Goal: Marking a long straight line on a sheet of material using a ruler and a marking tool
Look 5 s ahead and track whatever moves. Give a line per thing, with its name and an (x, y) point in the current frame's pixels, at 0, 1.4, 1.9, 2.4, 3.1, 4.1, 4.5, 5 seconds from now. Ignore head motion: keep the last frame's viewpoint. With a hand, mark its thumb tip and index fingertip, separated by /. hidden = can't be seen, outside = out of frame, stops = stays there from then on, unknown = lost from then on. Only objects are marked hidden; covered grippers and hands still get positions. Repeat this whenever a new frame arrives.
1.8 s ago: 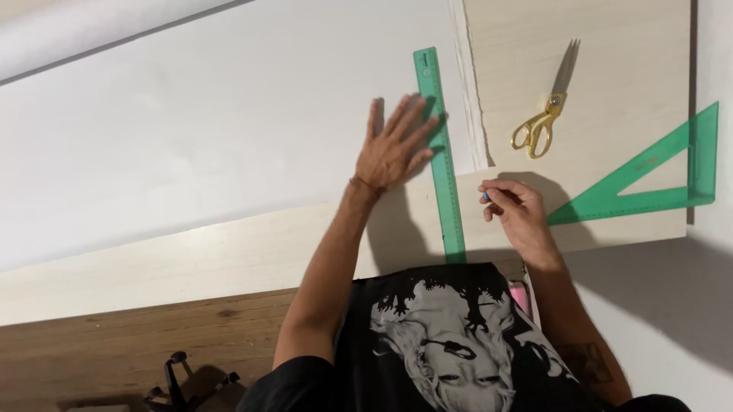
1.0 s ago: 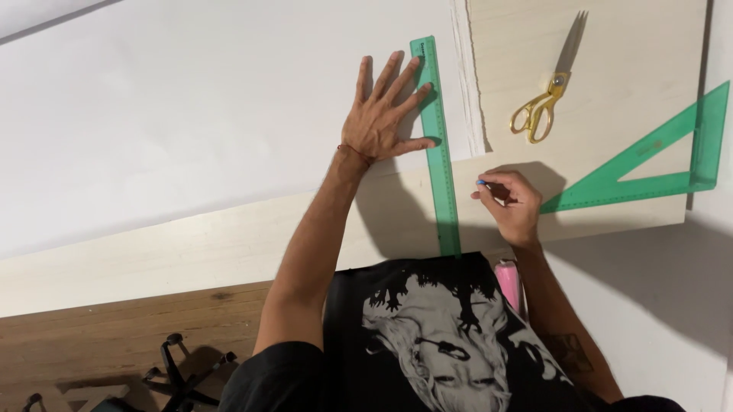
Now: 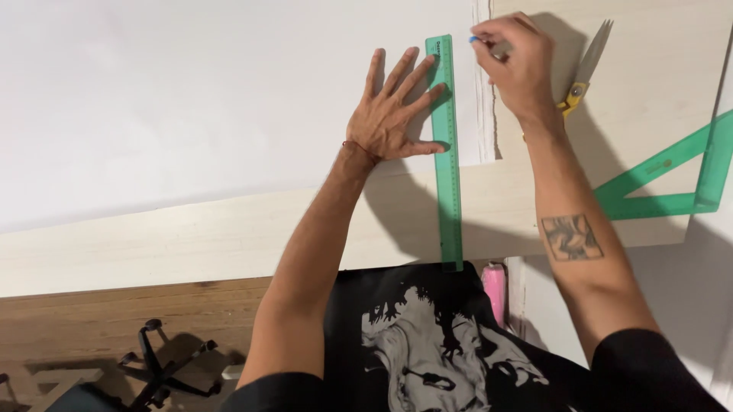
green straight ruler: (447, 153) (442, 153) (442, 160) (338, 183) (319, 186) (308, 183) stops
small blue marking tool: (478, 41) (454, 38) (483, 26) (412, 206) (368, 236) (307, 66) stops
left hand: (449, 154)/(445, 85) (444, 154)/(437, 86) (442, 158)/(440, 87) (334, 175)/(326, 111) (314, 179)/(306, 112) (306, 178)/(298, 114) stops
right hand: (475, 39)/(473, 28) (454, 35)/(447, 32) (485, 25)/(480, 21) (410, 211)/(412, 199) (367, 237)/(363, 232) (309, 65)/(303, 65) (311, 65)/(304, 65) (319, 63)/(310, 63)

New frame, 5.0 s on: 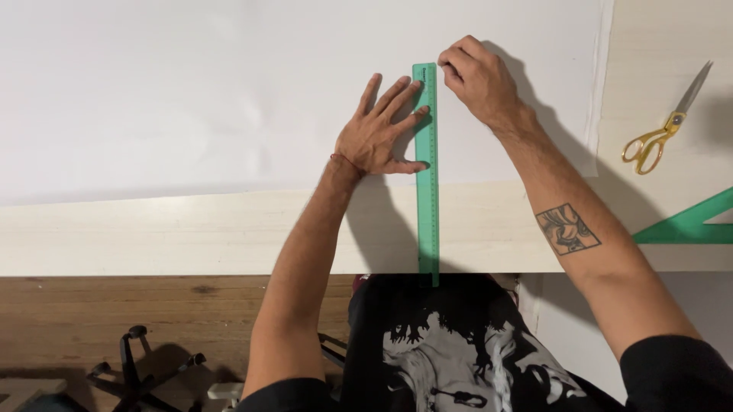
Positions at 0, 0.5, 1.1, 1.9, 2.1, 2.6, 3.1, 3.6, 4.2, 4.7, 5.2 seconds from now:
green straight ruler: (426, 174) (428, 179) (427, 185) (339, 174) (338, 170) (336, 165) (332, 166) (330, 166) (330, 166) (334, 174) (312, 178)
small blue marking tool: (442, 63) (442, 66) (511, 200) (464, 220) (460, 222) (425, 144) (345, 61) (345, 60) (343, 61) (388, 133) (352, 229)
left hand: (430, 172)/(427, 108) (430, 172)/(427, 110) (427, 175)/(429, 116) (341, 166)/(338, 105) (336, 164)/(336, 103) (334, 163)/(336, 100) (331, 163)/(332, 102) (330, 163)/(328, 104) (328, 163)/(327, 104) (335, 168)/(333, 106) (310, 166)/(310, 110)
right hand: (448, 63)/(442, 62) (445, 67)/(438, 65) (507, 203)/(510, 195) (462, 225)/(467, 220) (461, 224)/(462, 222) (424, 147)/(432, 144) (349, 61)/(342, 59) (352, 61)/(345, 59) (347, 61)/(341, 58) (385, 136)/(389, 133) (350, 230)/(348, 224)

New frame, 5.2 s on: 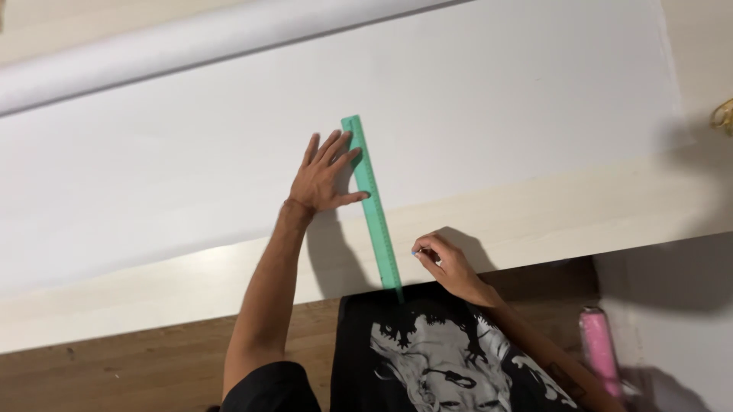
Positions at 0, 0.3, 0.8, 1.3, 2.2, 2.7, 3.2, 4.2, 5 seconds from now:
green straight ruler: (372, 209) (361, 200) (364, 192) (361, 191) (352, 192) (350, 192) (348, 193) (362, 200) (248, 234)
small blue marking tool: (418, 252) (417, 260) (417, 256) (417, 251) (349, 108) (350, 109) (349, 108) (474, 125) (367, 238)
left hand: (369, 199)/(360, 150) (357, 189)/(348, 140) (361, 187)/(351, 136) (360, 189)/(350, 140) (351, 191)/(342, 143) (348, 191)/(340, 144) (349, 189)/(337, 145) (361, 195)/(349, 143) (244, 225)/(232, 177)
right hand: (416, 253)/(414, 247) (415, 259)/(410, 255) (416, 259)/(413, 256) (415, 253)/(411, 250) (353, 109)/(347, 107) (356, 110)/(350, 109) (353, 109)/(348, 108) (474, 127)/(476, 118) (368, 234)/(368, 228)

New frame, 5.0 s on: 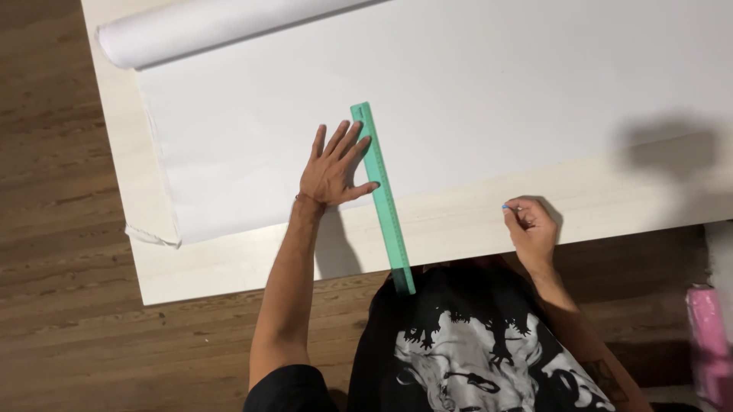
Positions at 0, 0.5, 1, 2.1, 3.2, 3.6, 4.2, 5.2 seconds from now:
green straight ruler: (384, 198) (382, 195) (377, 195) (371, 193) (329, 206) (276, 218) (268, 218) (271, 221)
small blue marking tool: (507, 208) (511, 199) (382, 104) (372, 105) (459, 163) (438, 190) (436, 187) (271, 129)
left hand: (381, 188)/(370, 137) (382, 183)/(371, 135) (374, 184)/(365, 136) (370, 185)/(358, 136) (328, 193)/(317, 145) (274, 206)/(262, 159) (265, 212)/(258, 164) (272, 210)/(261, 164)
right hand: (508, 204)/(511, 198) (511, 203)/(513, 194) (378, 109)/(377, 103) (373, 107)/(371, 104) (460, 165)/(461, 157) (440, 193)/(440, 188) (436, 188)/(435, 190) (273, 131)/(269, 130)

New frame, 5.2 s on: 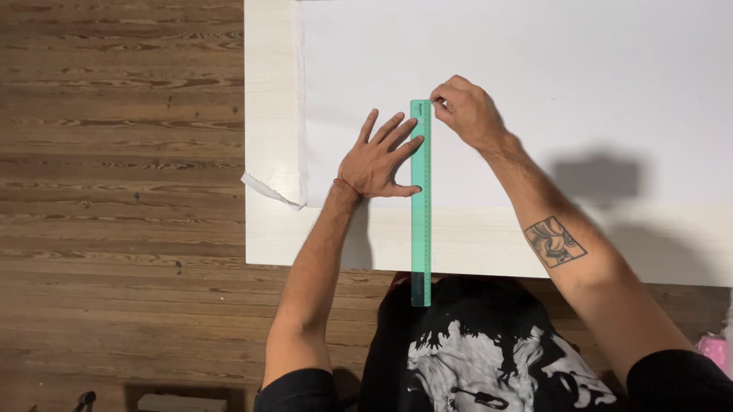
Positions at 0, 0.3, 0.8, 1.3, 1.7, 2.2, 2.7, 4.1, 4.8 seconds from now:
green straight ruler: (420, 201) (420, 201) (420, 202) (393, 203) (345, 207) (337, 204) stops
small blue marking tool: (435, 101) (435, 102) (435, 102) (504, 107) (545, 168) (536, 167) (464, 128) (348, 107) (356, 102)
left hand: (425, 190)/(424, 137) (423, 189)/(422, 138) (423, 191)/(421, 140) (394, 193)/(392, 137) (342, 196)/(339, 142) (337, 191)/(336, 140) (337, 189)/(335, 138) (331, 191)/(325, 140) (336, 192)/(331, 139)
right hand: (436, 104)/(434, 101) (435, 104)/(434, 104) (433, 105)/(436, 104) (503, 113)/(505, 104) (545, 167)/(547, 167) (537, 168)/(540, 168) (464, 130)/(467, 126) (352, 107)/(347, 107) (354, 107)/(350, 101)

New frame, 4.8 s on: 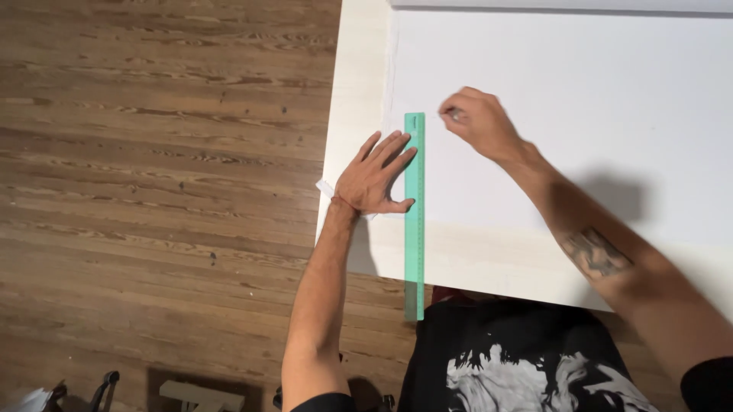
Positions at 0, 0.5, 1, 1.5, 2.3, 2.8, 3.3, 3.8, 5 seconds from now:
green straight ruler: (415, 215) (476, 192) (523, 150) (514, 135) (506, 130) stops
small blue marking tool: (447, 113) (514, 260) (570, 202) (568, 177) (568, 175) (568, 175) (529, 122) (522, 124) hidden
left hand: (416, 203)/(418, 148) (460, 178)/(418, 150) (510, 204)/(485, 163) (485, 184)/(479, 141) (484, 180)/(474, 136) (484, 180)/(474, 136) (483, 180)/(474, 136) (481, 178)/(473, 136) (483, 187)/(477, 139)
right hand: (443, 118)/(440, 112) (520, 266)/(507, 257) (568, 204)/(569, 198) (562, 176)/(565, 175) (564, 172)/(567, 171) (566, 172)/(567, 170) (529, 123)/(529, 119) (523, 122)/(527, 128) (434, 185)/(434, 184)

